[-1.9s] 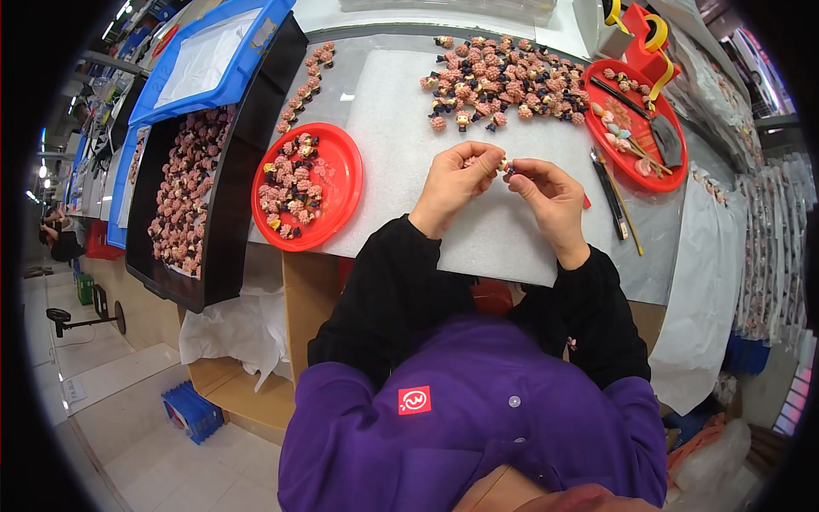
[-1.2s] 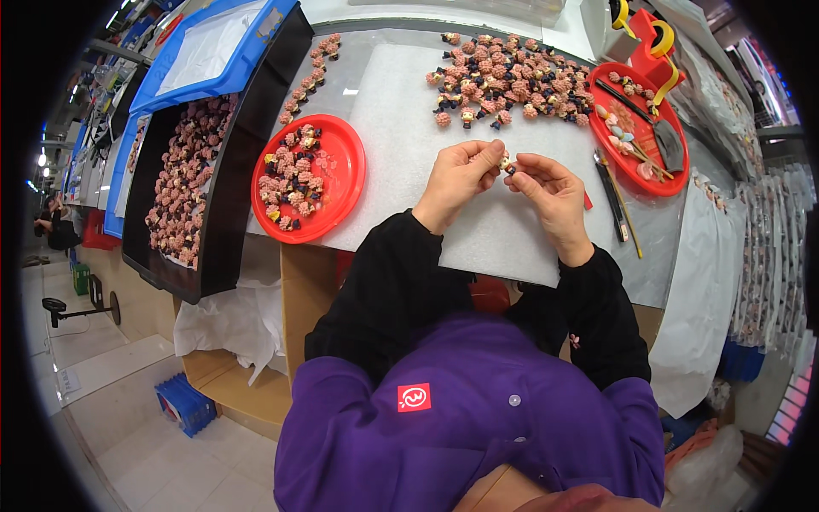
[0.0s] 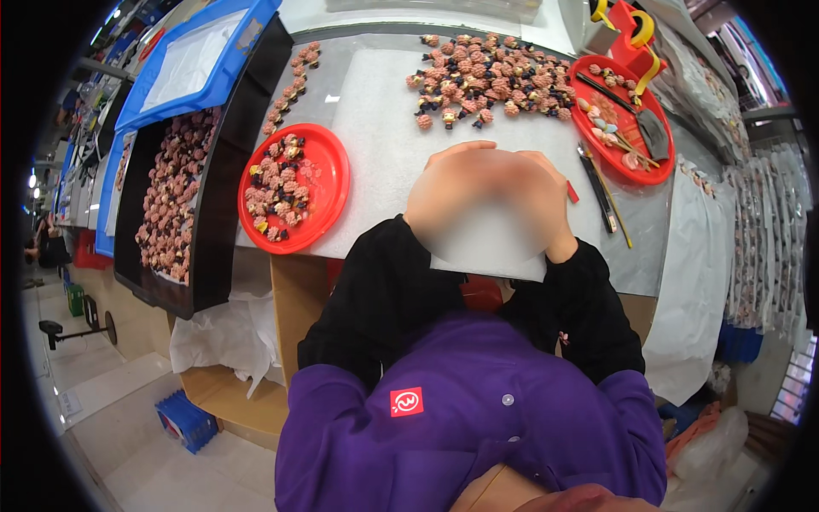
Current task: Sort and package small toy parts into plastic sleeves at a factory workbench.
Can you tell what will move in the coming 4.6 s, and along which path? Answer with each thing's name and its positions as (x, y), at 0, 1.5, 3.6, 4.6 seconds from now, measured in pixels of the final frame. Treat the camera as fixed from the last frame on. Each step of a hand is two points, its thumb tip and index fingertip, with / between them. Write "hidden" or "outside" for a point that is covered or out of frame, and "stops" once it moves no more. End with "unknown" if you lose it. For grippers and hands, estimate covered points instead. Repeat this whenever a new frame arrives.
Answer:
pile of pink-haired figurines: (489, 79) (489, 79) (500, 95) (490, 122)
left hand: (497, 173)/(494, 146) (490, 185)/(492, 154) (454, 125)/(450, 106) (444, 66)/(429, 55)
right hand: (506, 168)/(501, 153) (719, 202)/(722, 197) (741, 424)/(745, 416) (446, 51)/(451, 38)

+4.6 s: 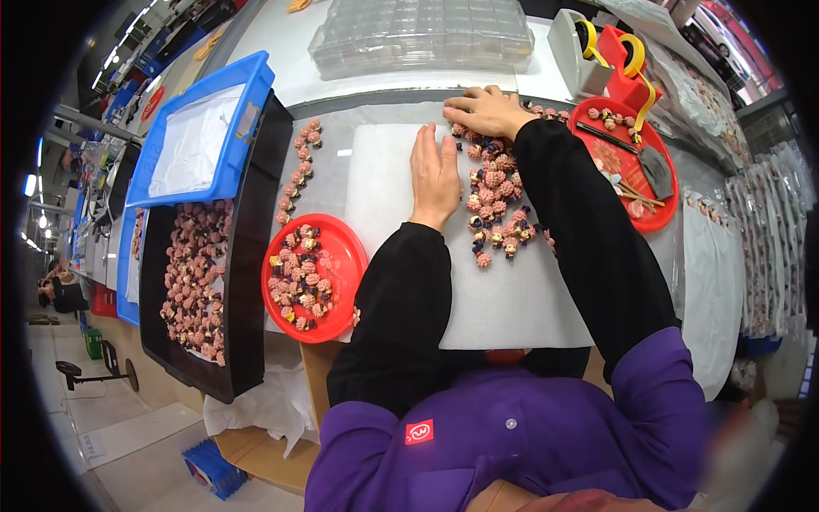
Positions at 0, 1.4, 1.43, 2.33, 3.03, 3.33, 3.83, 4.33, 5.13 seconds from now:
pile of pink-haired figurines: (499, 186) (505, 219) (502, 219) (488, 217) (504, 201) stops
small pink-haired figurine: hidden hidden hidden hidden (483, 267) (483, 261) (524, 294) stops
left hand: (450, 140)/(433, 125) (453, 140)/(448, 131) (453, 140)/(448, 132) (434, 130)/(442, 135) (471, 283)/(472, 268) (490, 274)/(490, 263) (513, 291)/(520, 273) (511, 297)/(522, 278) (511, 290)/(521, 281)
right hand: (449, 116)/(452, 98) (491, 151)/(495, 143) (491, 152)/(494, 144) (458, 172)/(451, 152) (590, 259)/(596, 240) (555, 279)/(556, 262) (529, 310)/(530, 287) (529, 313)/(538, 293) (527, 316)/(534, 297)

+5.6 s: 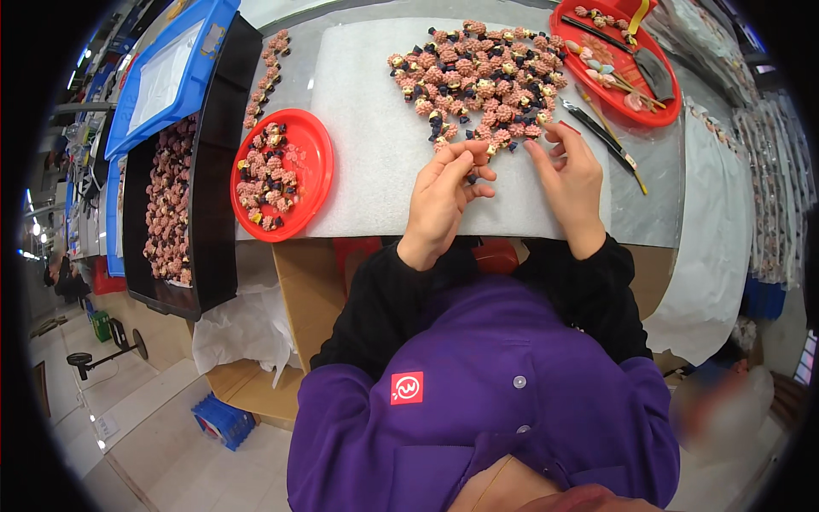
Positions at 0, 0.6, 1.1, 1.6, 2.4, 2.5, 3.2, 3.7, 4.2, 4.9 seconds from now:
small pink-haired figurine: (531, 132) (508, 169) (509, 174) (510, 179) (557, 181) (566, 181) hidden hidden hidden hidden
small pink-haired figurine: hidden hidden hidden hidden hidden hidden hidden (484, 153) (493, 161) (506, 173)
white tissue paper sheet: (710, 230) (710, 230) (710, 230) (710, 230) (710, 230) (710, 230) (686, 225) (686, 224) (722, 235) (722, 235)
left hand: (468, 153)/(484, 145) (499, 160)/(499, 157) (501, 166)/(509, 161) (499, 182)/(507, 164) (524, 192)/(517, 161) (546, 194)/(545, 159) (549, 195)/(553, 179) (544, 197)/(547, 184) (496, 161)/(487, 147) (491, 164)/(502, 149)
right hand: (535, 145)/(548, 131) (517, 189)/(524, 160) (518, 191)/(525, 163) (525, 190)/(536, 158) (532, 212)/(528, 180) (580, 191)/(581, 157) (695, 135)/(693, 117) (693, 136)/(691, 127) (604, 128)/(598, 103) (515, 189)/(519, 168)

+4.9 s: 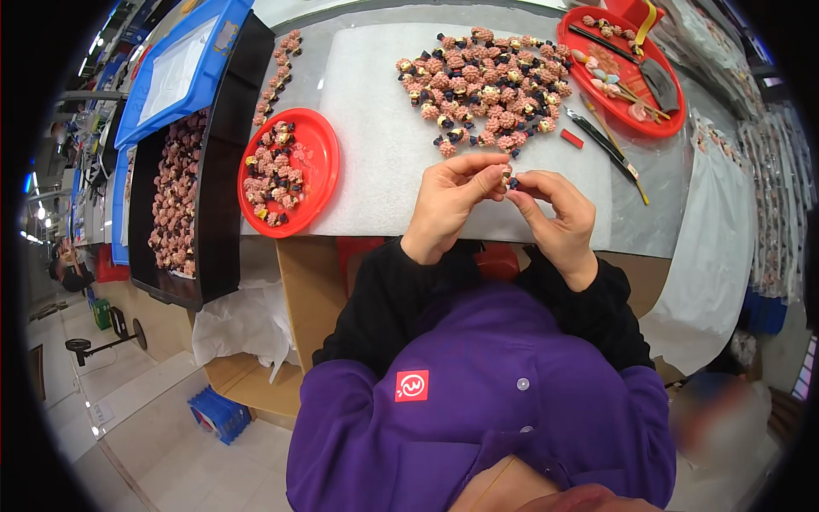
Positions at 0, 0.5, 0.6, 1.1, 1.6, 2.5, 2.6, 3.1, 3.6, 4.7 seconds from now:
small pink-haired figurine: (508, 179) (477, 173) hidden hidden hidden (483, 169) (492, 167) (508, 171) (527, 182) (518, 179)
small pink-haired figurine: (505, 143) (507, 144) (508, 143) (502, 147) (503, 160) (528, 185) (533, 186) (521, 188) hidden hidden
left hand: (493, 170)/(505, 155) (472, 150)/(481, 140) (485, 161)/(491, 148) (498, 158)/(499, 147) (491, 154)/(492, 148) (499, 172)/(500, 141) (498, 170)/(503, 148) (505, 174)/(512, 156) (520, 177)/(517, 156) (510, 159)/(516, 154)
right hand: (516, 195)/(521, 174) (517, 157)/(523, 145) (514, 158)/(521, 144) (515, 162)/(519, 149) (513, 174)/(514, 162) (537, 182)/(535, 167) (543, 171)/(535, 164) (531, 171)/(521, 164) (522, 203)/(521, 161) (521, 195)/(525, 175)

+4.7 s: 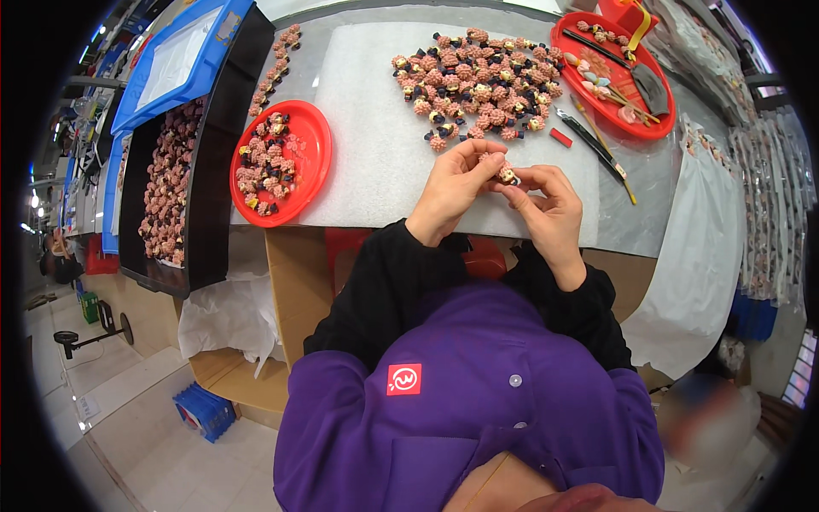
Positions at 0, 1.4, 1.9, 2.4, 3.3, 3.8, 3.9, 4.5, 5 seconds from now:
small pink-haired figurine: (507, 175) (512, 182) (510, 196) hidden hidden hidden hidden hidden hidden
white tissue paper sheet: (705, 243) (705, 243) (705, 243) (705, 243) (679, 241) (673, 251) (674, 252) (665, 240) (672, 231)
left hand: (499, 154)/(505, 151) (508, 173)/(514, 158) (514, 186)/(520, 159) (553, 202)/(554, 168) (686, 210)/(690, 201) (712, 190)/(702, 170) (718, 188)/(709, 167) (727, 139)/(729, 143) (662, 126)/(670, 127)
right hand: (509, 190)/(514, 171) (526, 184)/(522, 170) (520, 189)/(511, 170) (562, 213)/(557, 189) (737, 181)/(738, 167) (741, 218)/(741, 207) (741, 214)/(741, 204) (727, 180)/(728, 171) (692, 156)/(692, 145)

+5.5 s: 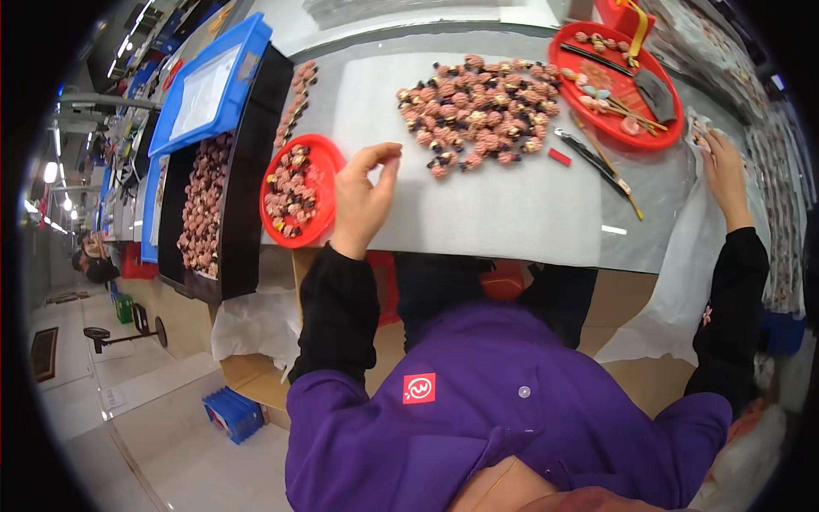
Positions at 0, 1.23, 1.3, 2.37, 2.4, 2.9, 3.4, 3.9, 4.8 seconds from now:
small pink-haired figurine: hidden (468, 196) (462, 194) (419, 183) (419, 183) (435, 179) hidden hidden hidden
small pink-haired figurine: hidden (478, 184) (467, 186) (439, 182) (439, 182) (459, 193) (553, 168) (646, 151) hidden
white tissue paper sheet: (691, 250) (720, 251) (720, 251) (720, 251) (720, 251) (720, 251) (720, 251) (720, 251) (701, 251)
left hand: (393, 160)/(397, 147) (459, 190)/(468, 171) (456, 192)/(466, 174) (438, 187)/(444, 164) (437, 186)/(443, 163) (436, 182)/(445, 160) (454, 192)/(451, 166) (514, 196)/(513, 163) (523, 206)/(531, 195)
right hand: (708, 148)/(708, 131) (477, 210)/(478, 189) (476, 215)/(472, 194) (455, 191)/(456, 169) (455, 191)/(455, 169) (472, 180)/(468, 178) (454, 216)/(442, 173) (650, 168)/(647, 135) (729, 173)/(728, 166)

